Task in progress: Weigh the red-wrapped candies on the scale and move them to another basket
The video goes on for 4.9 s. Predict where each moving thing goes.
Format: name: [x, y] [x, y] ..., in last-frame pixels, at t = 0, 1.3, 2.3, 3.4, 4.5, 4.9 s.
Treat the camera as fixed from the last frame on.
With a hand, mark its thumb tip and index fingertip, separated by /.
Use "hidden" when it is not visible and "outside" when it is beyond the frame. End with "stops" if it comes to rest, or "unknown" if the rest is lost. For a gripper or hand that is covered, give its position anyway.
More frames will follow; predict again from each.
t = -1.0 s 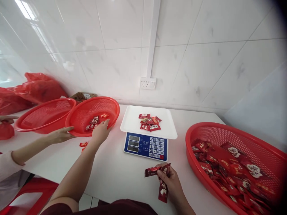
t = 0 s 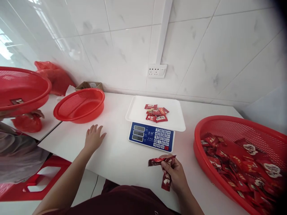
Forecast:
bunch of dark red candy packets: [164, 168] [164, 168] [170, 164] [165, 166] [166, 165] [163, 161]
left hand: [104, 133]/[102, 127] [151, 111]/[149, 115] [132, 109]/[127, 98] [154, 108]/[156, 108] [131, 95]/[133, 93] [125, 112]/[125, 106]
right hand: [161, 161]/[161, 160] [161, 160]/[161, 159] [169, 158]/[169, 158] [164, 160]/[163, 160] [165, 161]/[164, 160] [161, 151]/[163, 154]

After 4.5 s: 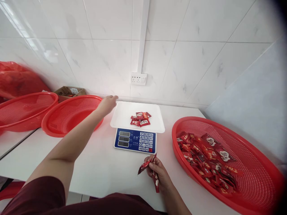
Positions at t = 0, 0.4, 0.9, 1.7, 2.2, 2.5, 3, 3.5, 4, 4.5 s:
bunch of dark red candy packets: [150, 167] [147, 164] [134, 147] [144, 168] [154, 191] [148, 172] [147, 171] [146, 168] [146, 170] [136, 154]
dark red candy packet with white logo: hidden hidden [137, 115] [140, 113] [138, 114] [140, 114] [112, 103] [67, 123] stops
red candy packet with white lettering: [135, 122] [135, 122] [135, 122] [135, 122] [135, 122] [135, 122] [135, 122] [135, 122] [134, 117] [90, 122]
left hand: [115, 102]/[118, 99] [109, 119]/[110, 112] [131, 136]/[144, 142] [144, 169]/[149, 172] [147, 199]/[155, 198] [144, 181]/[149, 176] [142, 178]/[150, 173] [140, 173]/[150, 168] [141, 176]/[152, 170] [137, 158]/[142, 149]
right hand: [149, 163]/[149, 163] [145, 154]/[147, 157] [131, 144]/[133, 130] [140, 115]/[139, 114] [139, 116]/[135, 114] [137, 117]/[137, 113] [105, 99]/[107, 96] [139, 126]/[136, 120] [132, 120]/[129, 117] [129, 127]/[128, 115]

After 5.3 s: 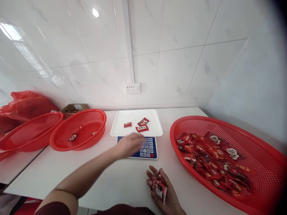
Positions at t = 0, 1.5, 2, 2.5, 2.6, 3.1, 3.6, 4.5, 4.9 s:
bunch of dark red candy packets: [158, 187] [133, 151] [111, 161] [114, 170] [112, 170] [118, 164] [122, 159] [154, 142] [158, 144]
red candy packet with white label: [142, 128] [142, 128] [141, 128] [113, 120] [98, 126] [77, 140] stops
red candy packet: [143, 122] [143, 122] [143, 122] [142, 121] [142, 121] [142, 121] [85, 137] stops
left hand: [142, 145]/[146, 142] [133, 149]/[138, 143] [106, 153]/[114, 151] [109, 161]/[118, 159] [106, 161]/[115, 159] [114, 155]/[123, 153] [120, 150]/[125, 147] [149, 135]/[152, 138] [136, 117]/[135, 113]
right hand: [160, 168]/[154, 167] [132, 147]/[131, 140] [140, 130]/[135, 128] [112, 122]/[108, 117] [111, 121]/[106, 113] [142, 122]/[142, 123] [114, 132]/[112, 120] [161, 144]/[160, 139] [164, 147]/[162, 143]

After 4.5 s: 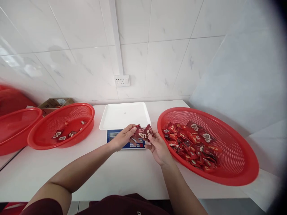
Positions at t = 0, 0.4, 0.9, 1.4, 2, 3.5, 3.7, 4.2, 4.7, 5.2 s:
bunch of dark red candy packets: [143, 133] [146, 135] [141, 131] [131, 117] [123, 120] stops
handful of red candy packets: hidden hidden hidden hidden hidden [119, 154] [118, 157] [118, 160] [125, 160] [115, 159]
left hand: [137, 127]/[141, 129] [124, 110]/[123, 107] [132, 127]/[133, 125] [114, 120]/[113, 117] [124, 161]/[128, 147] [120, 147]/[123, 144] [118, 147]/[122, 144] [121, 155]/[125, 147] [130, 166]/[133, 147] [118, 151]/[121, 150]
right hand: [148, 134]/[148, 130] [150, 137]/[149, 133] [145, 137]/[145, 134] [130, 122]/[129, 113] [177, 150]/[168, 136] [120, 153]/[115, 144] [125, 141]/[121, 134] [124, 142]/[122, 135] [129, 154]/[126, 145] [127, 125]/[127, 119]

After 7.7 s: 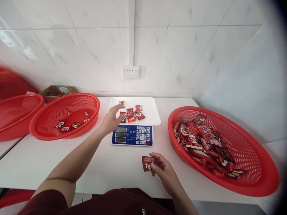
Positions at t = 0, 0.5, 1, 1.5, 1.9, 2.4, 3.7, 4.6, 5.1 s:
handful of red candy packets: [148, 163] [140, 159] [146, 160] [139, 160] [138, 160] [138, 159] [148, 163] [141, 161] [140, 161]
left hand: [127, 115]/[127, 110] [142, 161]/[143, 157] [150, 163]/[150, 158] [144, 164]/[146, 161] [146, 164]/[146, 162] [144, 163]/[144, 160] [131, 104]/[130, 99] [133, 114]/[133, 107] [142, 115]/[143, 110]
right hand: [151, 163]/[149, 155] [143, 164]/[142, 157] [148, 165]/[149, 157] [144, 161]/[143, 154] [143, 159]/[145, 170] [143, 158]/[147, 169] [155, 159]/[156, 171] [145, 159]/[149, 168] [144, 160]/[148, 168]

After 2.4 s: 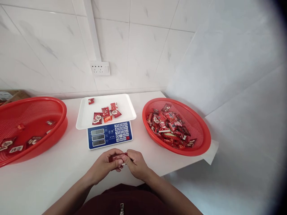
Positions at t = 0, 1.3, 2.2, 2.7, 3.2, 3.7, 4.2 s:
handful of red candy packets: [118, 158] [129, 158] [122, 159] [122, 158] [124, 153] [133, 149] hidden
left hand: [123, 160]/[124, 156] [103, 104]/[103, 99] [107, 115]/[107, 106] [118, 114]/[118, 108] [122, 156]/[125, 143] [120, 153]/[123, 147] [123, 156]/[126, 152]
right hand: [123, 155]/[127, 164] [134, 153]/[136, 163] [126, 156]/[131, 163] [125, 156]/[130, 163] [128, 151]/[129, 160] [139, 147]/[142, 156] [166, 142]/[157, 127]

